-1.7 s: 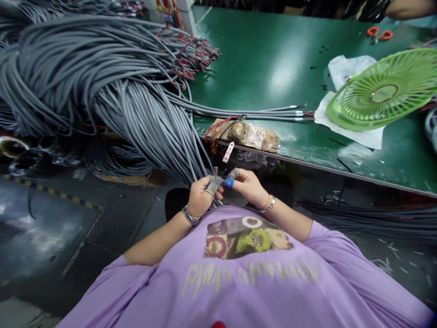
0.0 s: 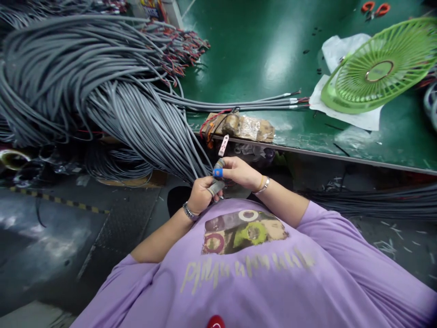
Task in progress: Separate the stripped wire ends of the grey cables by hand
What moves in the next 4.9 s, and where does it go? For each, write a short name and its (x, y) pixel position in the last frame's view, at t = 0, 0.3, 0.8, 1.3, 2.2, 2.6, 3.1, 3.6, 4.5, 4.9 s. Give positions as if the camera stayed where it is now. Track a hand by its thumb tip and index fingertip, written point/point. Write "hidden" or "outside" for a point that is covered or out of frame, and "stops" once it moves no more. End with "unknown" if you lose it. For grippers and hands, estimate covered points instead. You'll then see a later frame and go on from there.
grey cables with stripped wire ends: (220, 180) (223, 180) (222, 182) (220, 178) (221, 163) stops
left hand: (223, 183)/(220, 193) (224, 183)/(220, 192) (223, 183)/(219, 193) (219, 178)/(218, 189) (220, 164)/(221, 171) (223, 164)/(224, 171) (224, 167)/(224, 175) (220, 163)/(221, 170) (220, 168)/(221, 175) (221, 163)/(222, 170)
right hand: (212, 174)/(218, 174) (219, 171)/(222, 171) (215, 177)/(221, 176) (220, 166)/(226, 169) (226, 141)/(226, 153) (229, 130)/(221, 147) (234, 131)/(220, 147) (227, 136)/(219, 148) (229, 134)/(219, 149) (229, 133)/(219, 148)

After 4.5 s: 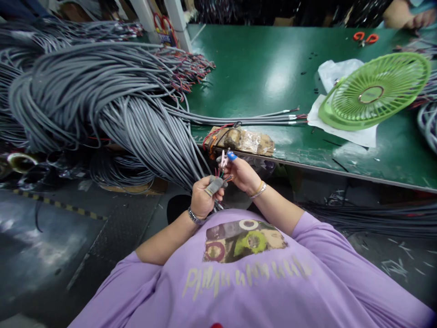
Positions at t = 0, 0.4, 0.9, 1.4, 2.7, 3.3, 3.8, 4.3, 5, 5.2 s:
grey cables with stripped wire ends: (219, 177) (223, 177) (224, 176) (223, 177) (217, 180) (217, 181) (219, 182) (218, 179) (222, 185) (220, 181)
right hand: (231, 147)/(221, 161) (231, 146)/(221, 160) (230, 145)/(222, 160) (233, 145)/(222, 159) (220, 173)/(224, 176) (220, 176)/(221, 180) (222, 178)/(225, 178) (223, 176)/(228, 177) (221, 176)/(223, 177) (223, 171)/(225, 174)

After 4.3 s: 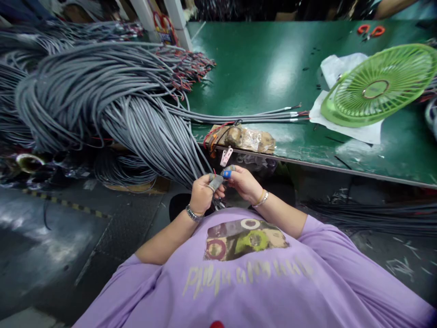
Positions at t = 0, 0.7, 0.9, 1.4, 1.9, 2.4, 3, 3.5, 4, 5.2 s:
grey cables with stripped wire ends: (218, 178) (223, 184) (220, 180) (219, 178) (220, 168) (219, 169) (219, 172) (220, 172) (215, 171) (216, 172)
left hand: (222, 177)/(221, 186) (228, 183)/(223, 192) (223, 180)/(220, 188) (221, 178)/(217, 186) (222, 169)/(217, 175) (222, 171)/(217, 177) (220, 171)/(218, 178) (223, 171)/(219, 180) (215, 169)/(214, 174) (216, 175)/(215, 177)
right hand: (224, 174)/(228, 176) (221, 174)/(224, 175) (223, 169)/(226, 172) (230, 159)/(227, 167) (230, 145)/(221, 155) (233, 143)/(221, 157) (228, 148)/(221, 158) stops

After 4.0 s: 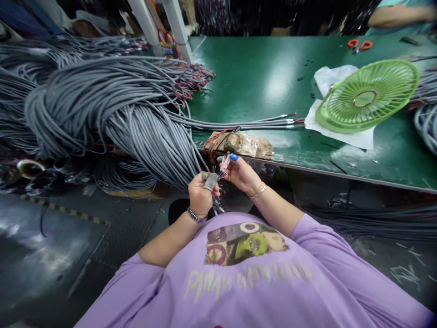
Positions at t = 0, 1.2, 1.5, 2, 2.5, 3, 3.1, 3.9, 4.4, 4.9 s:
grey cables with stripped wire ends: (215, 176) (216, 177) (216, 176) (218, 176) (218, 183) (222, 185) (220, 185) (219, 184) stops
left hand: (215, 174)/(214, 179) (215, 179)/(215, 182) (216, 175)/(214, 179) (219, 176)/(219, 180) (220, 185)/(218, 188) (225, 187)/(222, 195) (222, 184)/(222, 193) (220, 185)/(221, 191) stops
right hand: (230, 152)/(221, 160) (230, 152)/(221, 163) (230, 150)/(221, 161) (230, 149)/(222, 160) (224, 176)/(227, 180) (223, 181)/(224, 182) (223, 184)/(225, 183) (222, 183)/(226, 182) (218, 182)/(223, 182) (216, 180)/(220, 182)

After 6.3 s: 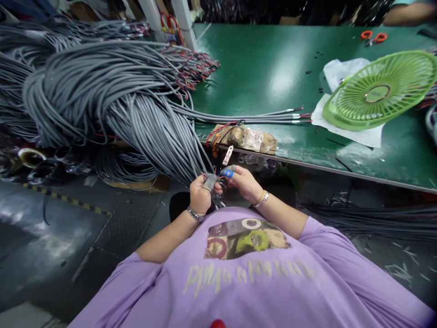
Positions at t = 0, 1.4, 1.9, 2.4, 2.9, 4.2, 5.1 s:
grey cables with stripped wire ends: (216, 177) (224, 170) (224, 175) (224, 172) (223, 172) (220, 176) (225, 184)
left hand: (215, 176)/(216, 180) (227, 170)/(226, 175) (225, 174)/(225, 179) (225, 170)/(224, 174) (224, 171)/(223, 175) (220, 177)/(219, 180) (229, 186)/(226, 192)
right hand: (225, 171)/(227, 174) (235, 140)/(226, 156) (238, 142)/(225, 157) (233, 142)/(225, 157) (236, 141)/(226, 155) (228, 158)/(224, 172) (224, 180)/(228, 180)

